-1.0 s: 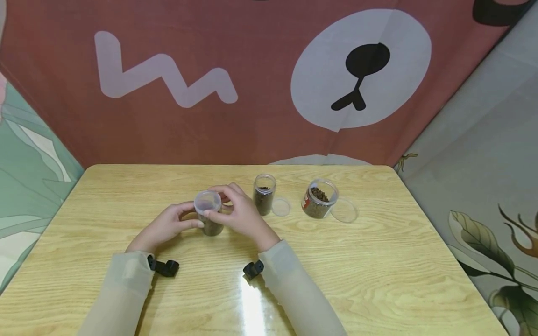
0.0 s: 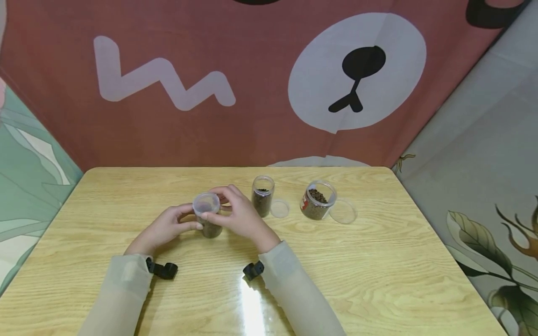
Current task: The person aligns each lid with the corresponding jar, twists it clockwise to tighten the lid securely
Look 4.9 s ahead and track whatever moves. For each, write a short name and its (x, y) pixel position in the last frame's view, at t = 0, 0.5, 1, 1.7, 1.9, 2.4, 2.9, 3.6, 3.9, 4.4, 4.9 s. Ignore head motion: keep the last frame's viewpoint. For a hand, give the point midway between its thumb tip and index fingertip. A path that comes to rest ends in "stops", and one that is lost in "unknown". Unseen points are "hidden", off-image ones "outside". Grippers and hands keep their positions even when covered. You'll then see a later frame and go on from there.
tall clear jar with dark contents: (210, 224) (210, 223) (208, 220) (207, 214) (206, 211) (206, 208) stops
small translucent round lid: (206, 203) (206, 203) (205, 200) (203, 195) (202, 192) (203, 189) stops
left hand: (208, 217) (208, 217) (207, 214) (203, 207) (202, 206) (201, 202) (200, 200) (199, 200) (198, 199) (193, 192) (184, 184)
right hand: (207, 204) (210, 203) (214, 206) (215, 202) (215, 200) (216, 200) (216, 200) (216, 200) (217, 199) (223, 190) (245, 176)

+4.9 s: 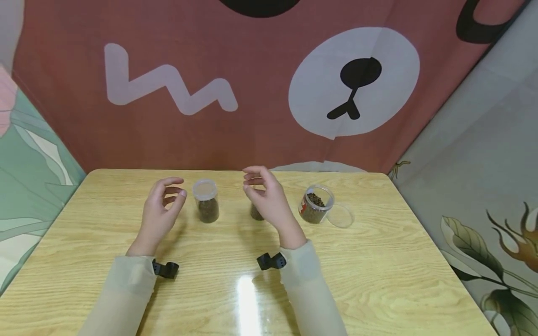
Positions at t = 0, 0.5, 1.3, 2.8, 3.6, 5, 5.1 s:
tall clear jar with dark contents: (256, 207) (256, 207) (256, 207) (262, 199) (263, 199) (256, 206) (255, 206)
left hand: (186, 186) (193, 190) (235, 202) (261, 191) (265, 189) (259, 197) (258, 198)
right hand: (246, 178) (277, 168) (276, 186) (275, 206) (275, 208) (273, 198) (273, 198)

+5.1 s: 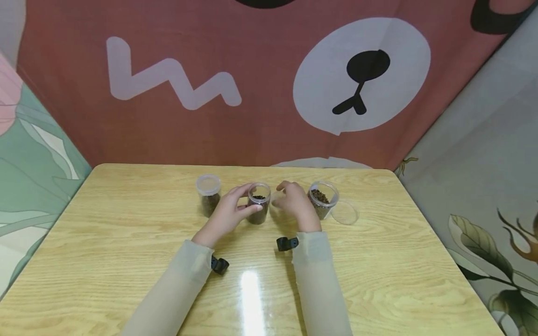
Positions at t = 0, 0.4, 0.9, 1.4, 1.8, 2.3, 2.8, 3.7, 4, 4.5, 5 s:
tall clear jar with dark contents: (258, 203) (256, 205) (253, 207) (250, 210) (248, 214) stops
small translucent round lid: (278, 199) (277, 197) (277, 196) (276, 195) (278, 193) (277, 191) (277, 190) (271, 186) (269, 186) (269, 187) (259, 193)
left hand: (262, 195) (258, 197) (255, 199) (253, 202) (250, 207) (248, 209) (248, 211) stops
right hand: (277, 194) (277, 193) (276, 192) (275, 192) (277, 190) (273, 188) (276, 189) (272, 187) (269, 186) (266, 187) (257, 195)

